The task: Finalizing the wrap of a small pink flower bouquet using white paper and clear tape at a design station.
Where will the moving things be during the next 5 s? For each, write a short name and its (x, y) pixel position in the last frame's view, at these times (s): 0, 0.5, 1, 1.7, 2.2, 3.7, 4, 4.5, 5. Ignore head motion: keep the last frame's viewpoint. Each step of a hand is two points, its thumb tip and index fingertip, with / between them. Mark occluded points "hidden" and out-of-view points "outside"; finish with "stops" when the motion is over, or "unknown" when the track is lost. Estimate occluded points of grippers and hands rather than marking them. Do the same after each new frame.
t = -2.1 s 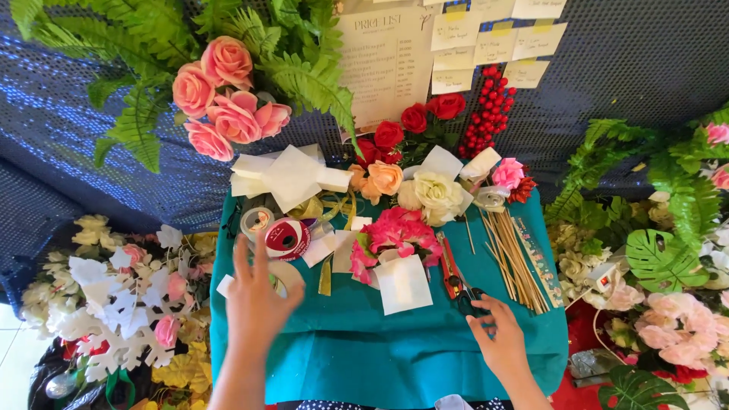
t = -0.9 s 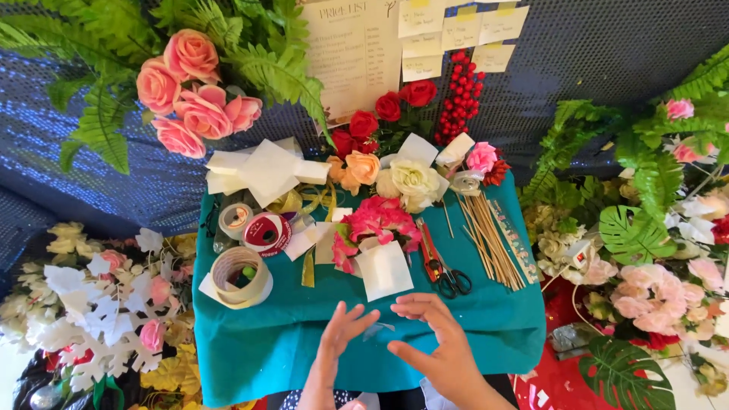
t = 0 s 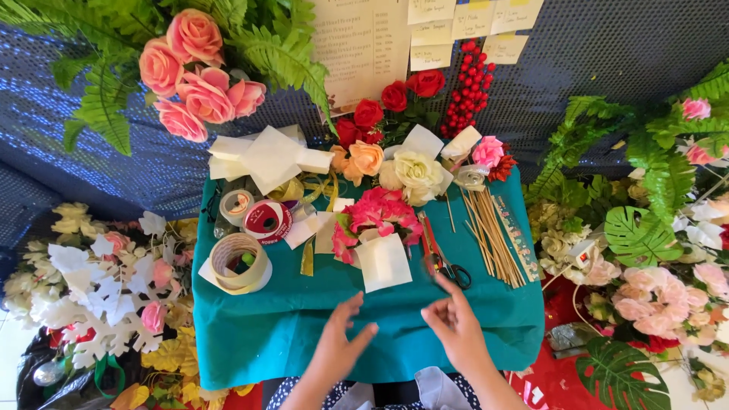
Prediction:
pink flower bouquet in white paper: (379, 232) (378, 233) (379, 232) (378, 231) (378, 230) (377, 228) (371, 222) (340, 237) (336, 252)
short strip of clear tape: (431, 265) hidden hidden hidden (424, 221) hidden hidden (445, 254) (419, 228)
left hand: (375, 325)/(361, 291) (370, 276)/(342, 257) (362, 268)/(351, 269) (373, 278)/(366, 258) (386, 277)/(367, 256) (388, 268)/(374, 260) (374, 266)/(360, 260) (353, 279)/(342, 271) (358, 293)/(350, 282)
right hand: (425, 312)/(435, 279) (402, 267)/(428, 236) (401, 265)/(426, 238) (401, 266)/(424, 238) (395, 268)/(424, 236) (392, 272)/(419, 240) (402, 274)/(426, 244) (419, 304)/(445, 265) (388, 295)/(417, 243)

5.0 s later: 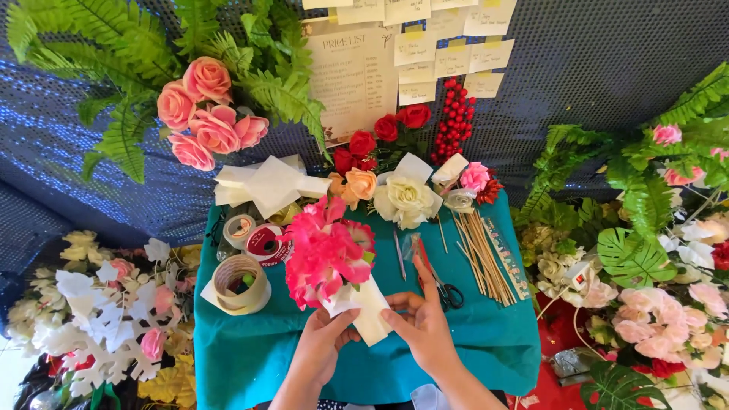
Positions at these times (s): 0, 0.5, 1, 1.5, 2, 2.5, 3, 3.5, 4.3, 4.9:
pink flower bouquet in white paper: (335, 268) (314, 279) (315, 281) (312, 287) (309, 293) (309, 297) (311, 296) (309, 302) (306, 303) (323, 299)
short strip of clear tape: (412, 245) (404, 249) (397, 259) (391, 266) hidden hidden hidden hidden hidden hidden
left hand: (356, 308)/(349, 299) (357, 309)/(346, 292) (351, 311)/(349, 299) (352, 312)/(340, 292) (350, 313)/(341, 293) (351, 314)/(339, 296) (353, 316)/(340, 297) (351, 317)/(333, 296) (349, 315)/(332, 295) (358, 317)/(356, 301)
right hand: (384, 308)/(412, 259) (373, 325)/(407, 263) (372, 328)/(400, 272) (379, 325)/(399, 277) (379, 322)/(381, 317) (375, 322)/(380, 317) (376, 320)/(383, 317) (377, 320)/(393, 290) (371, 322)/(385, 286) (369, 316)/(376, 283)

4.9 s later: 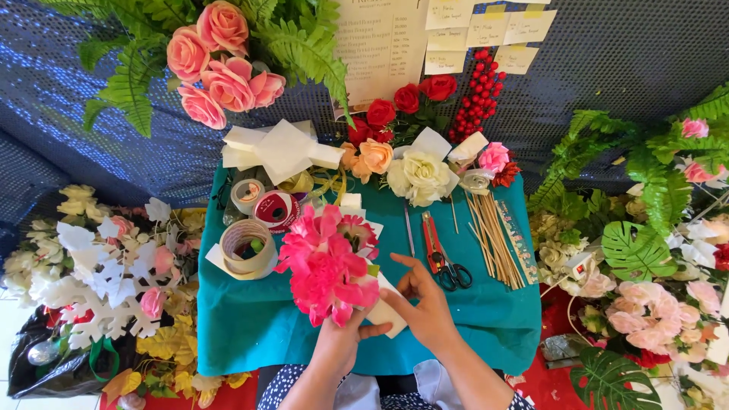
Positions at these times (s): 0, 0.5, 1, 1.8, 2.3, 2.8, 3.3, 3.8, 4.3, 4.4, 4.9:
pink flower bouquet in white paper: (335, 271) (331, 265) (332, 265) (332, 266) (329, 266) (325, 266) (328, 269) (328, 272) (335, 268) (343, 257) (351, 244)
left hand: (371, 291)/(368, 276) (366, 287)/(358, 270) (367, 290)/(361, 275) (367, 293)/(362, 276) (364, 294)/(358, 277) (358, 290)/(351, 278) (362, 294)/(357, 283) (362, 293)/(348, 279) (367, 286)/(356, 274) (369, 289)/(362, 280) (380, 278)/(379, 269)
right hand: (382, 290)/(390, 259) (372, 297)/(384, 254) (382, 300)/(387, 260) (388, 300)/(388, 261) (374, 310)/(380, 266) (380, 312)/(381, 270) (378, 302)/(378, 285) (377, 297)/(374, 284) (387, 300)/(383, 290) (388, 294)/(388, 283) (380, 300)/(384, 276)

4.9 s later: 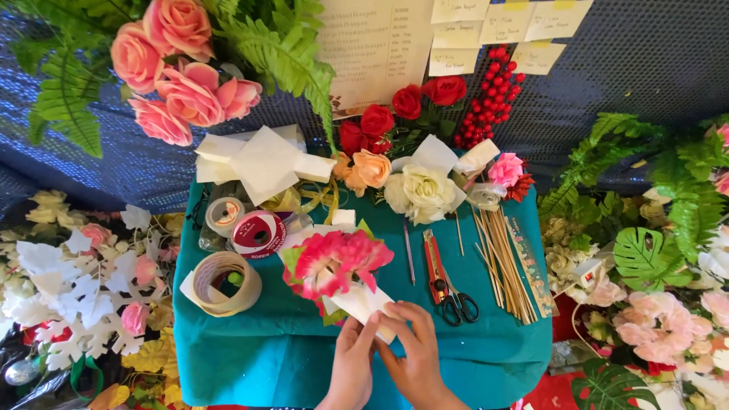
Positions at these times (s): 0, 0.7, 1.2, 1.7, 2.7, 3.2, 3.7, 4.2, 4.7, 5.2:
pink flower bouquet in white paper: (343, 272) (360, 270) (374, 257) (364, 235) (359, 268) (361, 282) (354, 302) (370, 314) stops
left hand: (375, 314)/(374, 298) (364, 319)/(360, 296) (369, 300)/(370, 284) (361, 278)/(362, 268) (361, 283)/(354, 269) (348, 350)/(337, 326) (331, 376)/(324, 357) (329, 379)/(323, 362) (296, 360)/(282, 337) (262, 283)/(225, 241)
right hand: (375, 337)/(379, 312) (382, 327)/(380, 307) (383, 307)/(387, 290) (390, 293)/(388, 281) (372, 312)/(368, 287) (371, 315)/(368, 286) (371, 324)/(368, 292) (375, 351)/(372, 316) (394, 386)/(391, 360) (426, 374)/(421, 372)

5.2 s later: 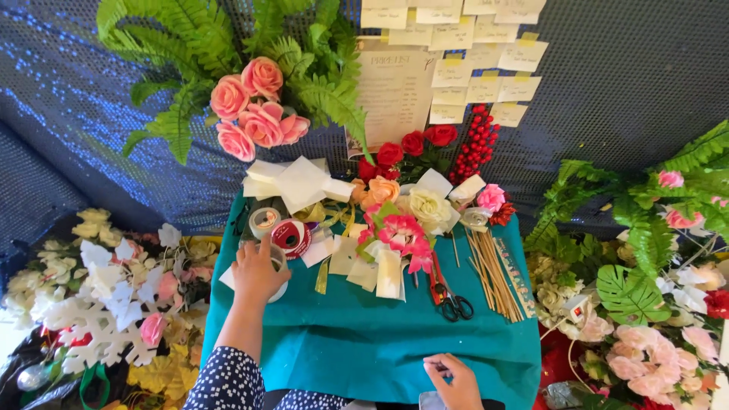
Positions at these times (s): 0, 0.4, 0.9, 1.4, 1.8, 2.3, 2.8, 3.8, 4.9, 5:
wide roll of clear tape: (265, 271) (323, 330) (323, 368) (345, 395) (355, 400) (365, 407) outside outside outside outside
black-handled scissors: (452, 303) (452, 303) (452, 303) (452, 303) (452, 303) (452, 303) (452, 303) hidden (453, 394) (443, 406)
short strip of clear tape: hidden hidden hidden hidden hidden (371, 343) (378, 345) (382, 366) (368, 353) (372, 360)
left hand: (293, 268)/(267, 232) (320, 331)/(323, 284) (326, 372)/(336, 322) outside/(365, 336) outside/(374, 347) (366, 405)/(384, 374) outside/(391, 379) outside/(375, 346) outside/(363, 327) outside/(368, 332)
right hand: (427, 362)/(422, 363) (426, 359)/(423, 361) (427, 356)/(422, 356) (386, 331)/(371, 330) (369, 341)/(368, 344) (379, 326)/(379, 328) (383, 330)/(381, 333) (417, 295)/(418, 277) outside/(436, 394) outside/(427, 409)

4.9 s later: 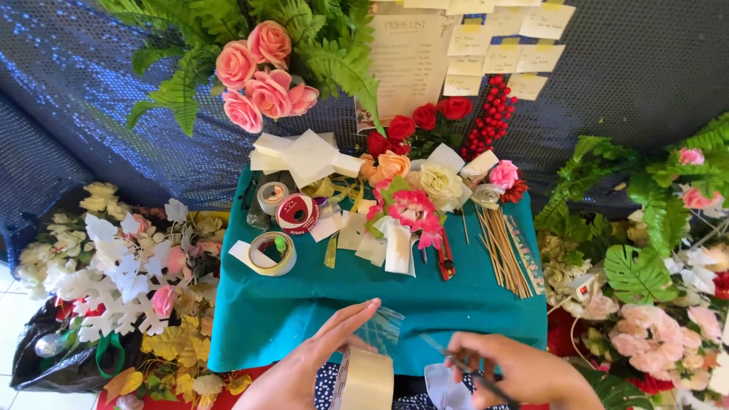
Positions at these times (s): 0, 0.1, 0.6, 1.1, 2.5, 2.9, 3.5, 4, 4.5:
wide roll of clear tape: (364, 382) (366, 387) (359, 404) (354, 400) (369, 389) (365, 390) (362, 387) (360, 376) (306, 311)
black-handled scissors: (465, 367) (456, 378) (436, 379) (434, 374) (423, 382) (422, 378) (420, 372) (421, 368) (464, 309)
short strip of clear tape: (385, 326) (390, 332) (393, 352) (388, 349) (399, 344) (389, 341) (387, 339) (394, 334) (304, 245)
left hand: outside/(379, 301) outside/(384, 306) outside/(392, 328) outside/(385, 323) outside/(402, 323) outside/(402, 325) outside/(398, 326) (355, 405)/(393, 314) (319, 327)/(299, 232)
right hand: (464, 392)/(448, 367) (454, 399)/(440, 381) outside/(436, 378) (425, 406)/(440, 377) (416, 397)/(421, 384) (412, 400)/(425, 381) (408, 394)/(432, 376) (410, 380)/(434, 372) (464, 323)/(467, 310)

